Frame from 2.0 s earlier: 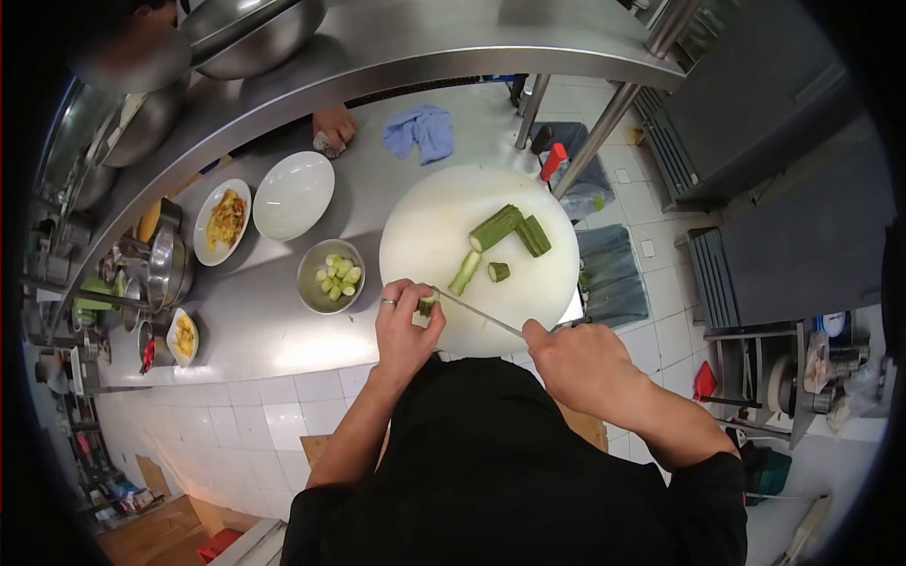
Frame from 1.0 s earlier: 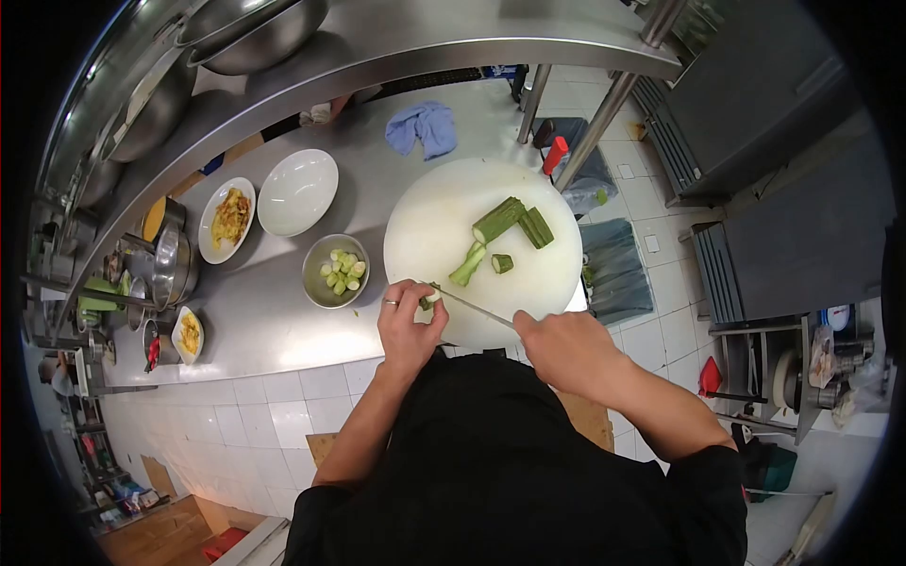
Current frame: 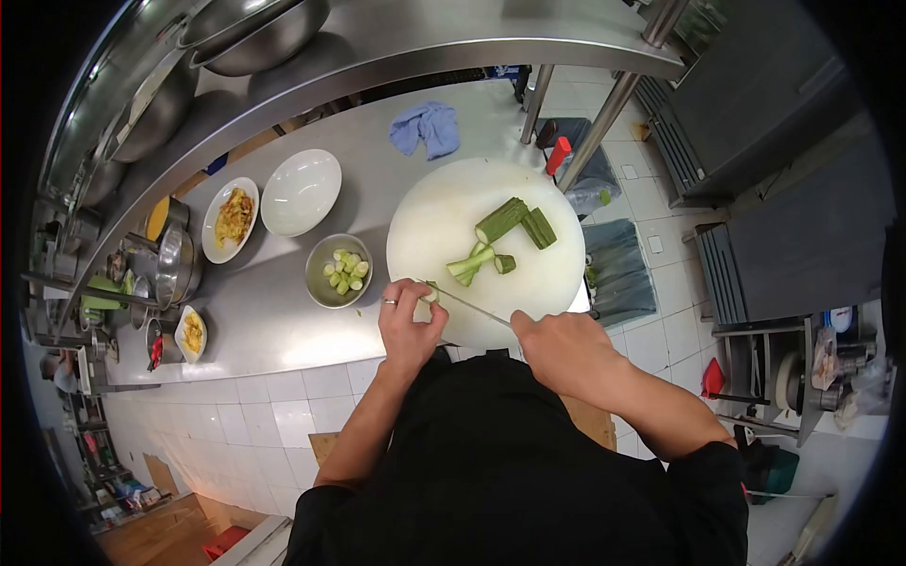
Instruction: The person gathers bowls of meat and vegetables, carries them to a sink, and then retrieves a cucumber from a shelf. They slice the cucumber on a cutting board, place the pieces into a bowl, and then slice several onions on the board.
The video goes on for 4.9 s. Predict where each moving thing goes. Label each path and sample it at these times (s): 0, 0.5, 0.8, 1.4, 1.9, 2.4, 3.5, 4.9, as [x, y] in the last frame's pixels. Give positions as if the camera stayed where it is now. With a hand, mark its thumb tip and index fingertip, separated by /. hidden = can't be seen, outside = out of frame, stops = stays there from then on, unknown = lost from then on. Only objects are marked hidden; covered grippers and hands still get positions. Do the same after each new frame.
large kitchen knife: [481, 311] [486, 306] [469, 311] [470, 309] [457, 311] [465, 307] [452, 331] [505, 290]
cucumber segment: [429, 293] [418, 293] [418, 291] [408, 289] [408, 285] [403, 291] [424, 292] hidden
cucumber segment: [501, 219] [501, 219] [501, 219] [501, 219] [501, 219] [501, 219] [501, 219] [452, 239]
left hand: [429, 299]/[424, 288] [419, 299]/[412, 287] [420, 294]/[412, 284] [411, 295]/[405, 285] [408, 291]/[403, 282] [401, 294]/[392, 282] [410, 308]/[403, 299] [458, 254]/[443, 209]
right hand: [543, 343]/[541, 333] [520, 330]/[529, 322] [537, 352]/[533, 339] [503, 326]/[511, 319] [519, 349]/[516, 336] [498, 326]/[506, 320] [491, 358]/[501, 349] [528, 307]/[542, 310]

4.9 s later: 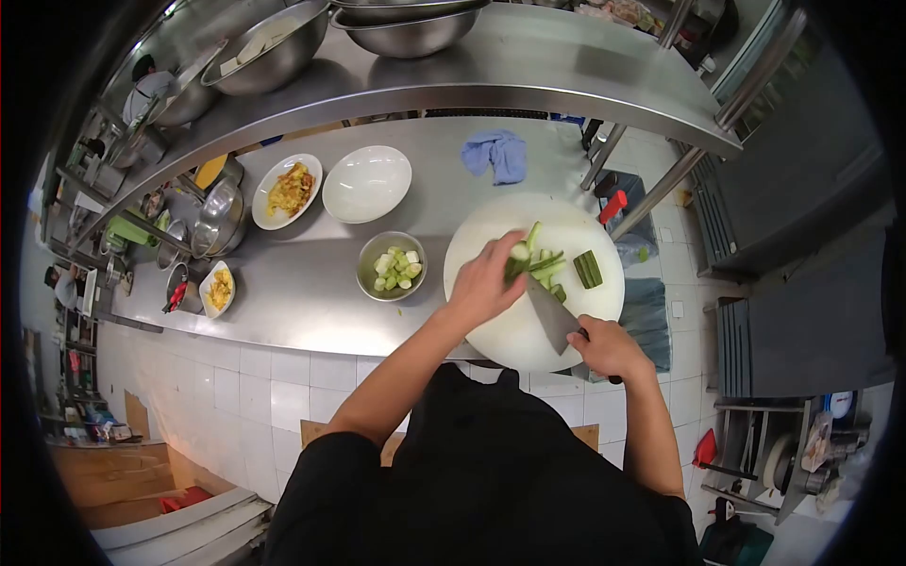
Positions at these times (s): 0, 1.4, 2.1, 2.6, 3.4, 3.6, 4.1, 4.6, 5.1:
large kitchen knife: [553, 317] [537, 328] [545, 327] [557, 327] [555, 324] [555, 332] [530, 339] [543, 333] [521, 333]
cucumber segment: [517, 260] [494, 300] [498, 302] [501, 305] [500, 301] [495, 304] [495, 306] [483, 305] [477, 306]
left hand: [522, 274]/[519, 231] [496, 308]/[494, 289] [507, 306]/[504, 291] [503, 309]/[507, 294] [499, 308]/[503, 293] [499, 308]/[502, 294] [495, 310]/[499, 295] [484, 311]/[487, 298] [478, 312]/[481, 300]
right hand: [571, 336]/[581, 342] [562, 346]/[569, 342] [579, 359]/[578, 348] [595, 372]/[597, 359] [584, 360]/[587, 352] [595, 378]/[596, 364] [561, 366]/[557, 359] [583, 379]/[586, 367] [555, 359]/[553, 352]

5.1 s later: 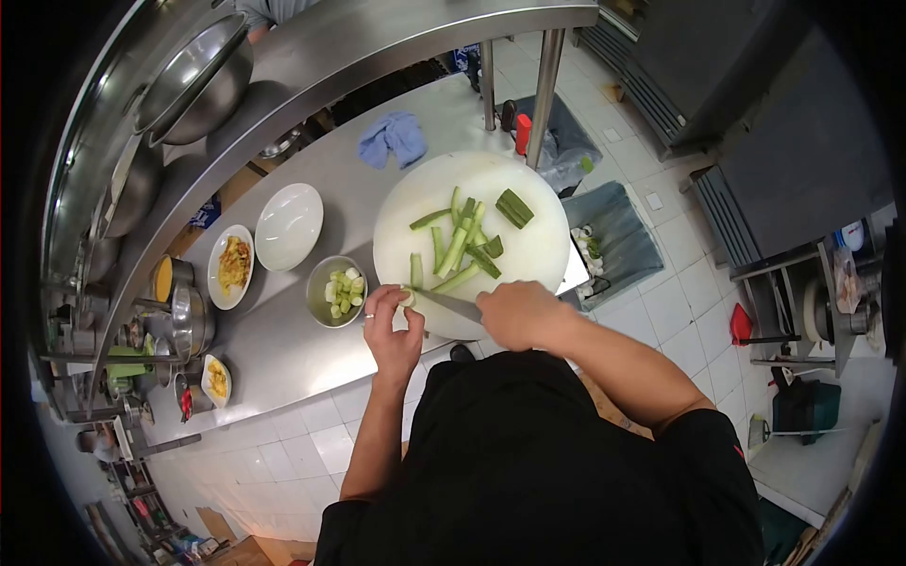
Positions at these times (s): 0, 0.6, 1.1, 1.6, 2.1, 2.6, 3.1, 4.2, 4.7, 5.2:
large kitchen knife: [457, 307] [447, 310] [454, 309] [443, 311] [472, 287] [465, 307] [444, 309] [502, 307] [438, 324] [484, 268]
cucumber segment: [406, 299] [398, 300] [394, 299] [395, 299] [405, 295] [416, 296] [413, 295] [386, 284] hidden hidden
short cucumber segment: [514, 209] [514, 209] [514, 209] [514, 209] [514, 209] [514, 209] [514, 209] [514, 209] [514, 209] [475, 187]
pile of green cucumber peels: [462, 243] [462, 243] [462, 243] [462, 243] [462, 243] [462, 243] [462, 243] [462, 243] [462, 243] [489, 230]
left hand: [410, 304]/[405, 293] [404, 301]/[396, 294] [399, 302]/[390, 293] [402, 299]/[392, 292] [396, 300]/[384, 294] [410, 310]/[401, 303] [409, 312]/[399, 305] [389, 276]/[379, 264] [464, 199]/[449, 176] [491, 195]/[465, 177]
right hand: [503, 318]/[501, 311] [508, 335]/[506, 327] [496, 321]/[495, 312] [506, 338]/[503, 325] [503, 307]/[514, 306] [512, 324]/[509, 311] [500, 331]/[500, 320] [538, 328]/[554, 324] [458, 327]/[467, 323] [501, 273]/[511, 274]

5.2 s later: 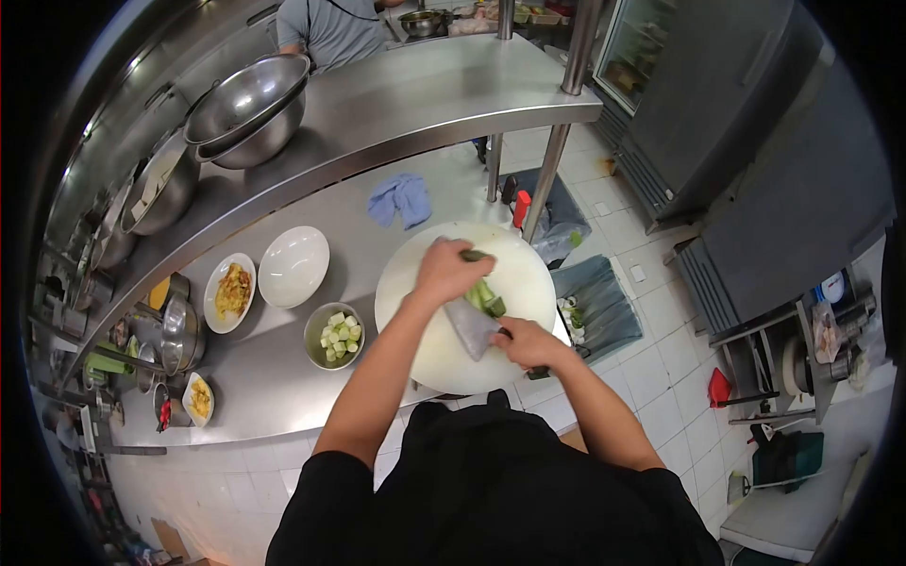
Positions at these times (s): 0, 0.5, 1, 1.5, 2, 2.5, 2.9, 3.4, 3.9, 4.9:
large kitchen knife: [477, 330] [463, 343] [445, 350] [436, 344] [448, 339] [439, 346] [456, 342] [449, 351] [456, 346] [447, 356]
short cucumber segment: [476, 256] [405, 345] stops
left hand: [490, 265]/[468, 247] [420, 335]/[399, 328] [414, 350]/[403, 340] [413, 350]/[401, 338] [408, 351]/[400, 336] [410, 348]/[401, 337] [412, 351]/[405, 339] [413, 349]/[406, 339] [413, 353]/[409, 343] [409, 352]/[402, 345]
right hand: [493, 335]/[501, 337] [494, 360]/[501, 349] [498, 366]/[497, 357] [486, 357]/[483, 349] [475, 349]/[483, 343] [494, 366]/[488, 353] [488, 355]/[494, 347] [493, 364]/[491, 356] [494, 359]/[501, 351] [501, 372]/[498, 362]

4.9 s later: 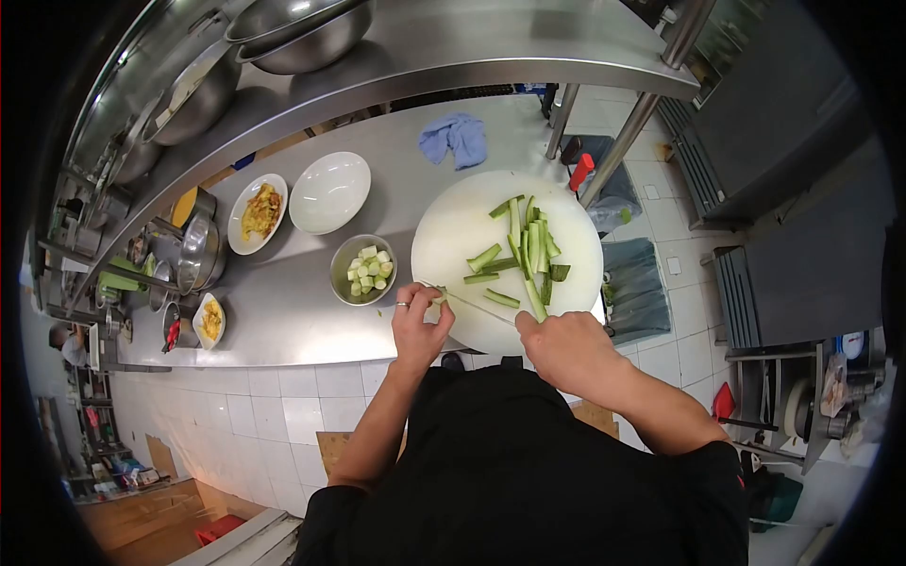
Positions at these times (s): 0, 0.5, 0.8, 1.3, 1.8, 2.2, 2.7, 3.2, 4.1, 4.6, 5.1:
large kitchen knife: [488, 313] [490, 303] [478, 304] [481, 307] [490, 305] [485, 314] [492, 333] [530, 319] [517, 328] [601, 299] [563, 305]
short cucumber segment: [439, 296] [429, 295] [429, 292] [428, 293] [448, 292] [445, 296] [451, 299] [461, 293] [379, 262] hidden hidden
pile of green cucumber peels: [527, 252] [527, 252] [527, 252] [527, 252] [527, 252] [527, 252] [527, 252] [527, 252] [527, 252] [529, 252] [557, 247]
left hand: [444, 301]/[438, 292] [433, 299]/[429, 289] [429, 298]/[424, 288] [427, 297]/[422, 287] [440, 304]/[434, 294] [439, 307]/[432, 299] [437, 311]/[428, 303] [468, 285]/[464, 275] [391, 254]/[384, 243] [522, 282]/[504, 210] [584, 272]/[569, 230]
right hand: [543, 342]/[542, 331] [518, 318]/[524, 313] [521, 332]/[529, 320] [519, 318]/[523, 310] [529, 341]/[532, 330] [526, 347]/[529, 340] [530, 355]/[536, 349] [557, 347]/[570, 342] [536, 344]/[552, 348] [610, 324]/[610, 330] [566, 304]/[565, 308]

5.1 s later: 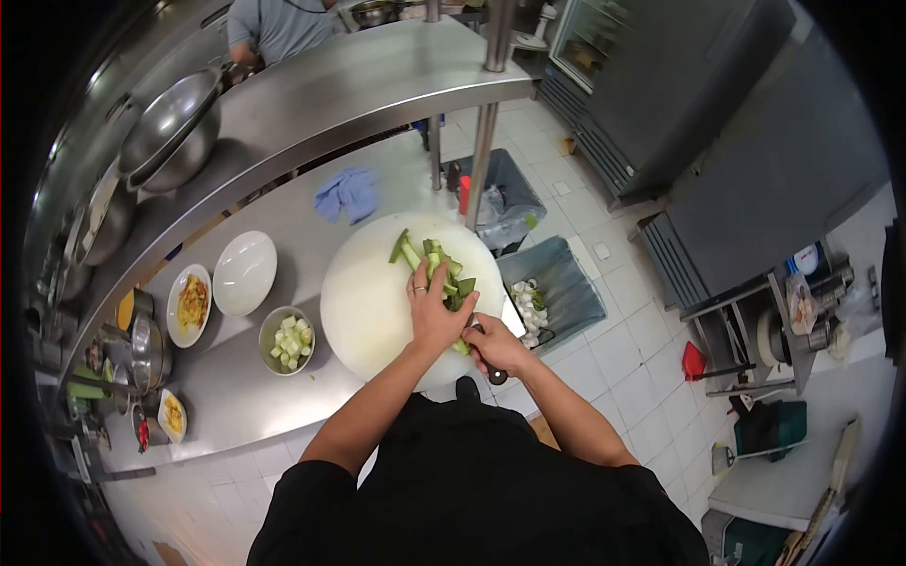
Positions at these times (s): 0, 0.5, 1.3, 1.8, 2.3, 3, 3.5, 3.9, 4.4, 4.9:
large kitchen knife: [470, 328] [581, 296] [582, 296] [450, 269] [418, 284] stops
small steel bowl of cucumber chunks: [287, 341] [287, 341] [287, 341] [287, 339] [240, 390] [209, 488] [172, 499] [111, 481] hidden hidden
pile of green cucumber peels: [443, 277] [567, 276] hidden hidden hidden hidden hidden hidden hidden hidden
left hand: [475, 293]/[449, 258] [563, 261]/[555, 232] [560, 271]/[544, 246] [267, 358]/[265, 367] [240, 432]/[247, 429] [208, 514]/[210, 509] [173, 517]/[173, 514] [116, 502]/[117, 497] unknown
right hand: [465, 328]/[467, 332] [585, 304]/[588, 305] [585, 317]/[584, 315] [483, 305]/[471, 279] [329, 403]/[321, 383] [233, 470]/[230, 460] [129, 433]/[121, 422] [100, 411]/[91, 389] [106, 420]/[96, 399] [132, 469]/[125, 459]

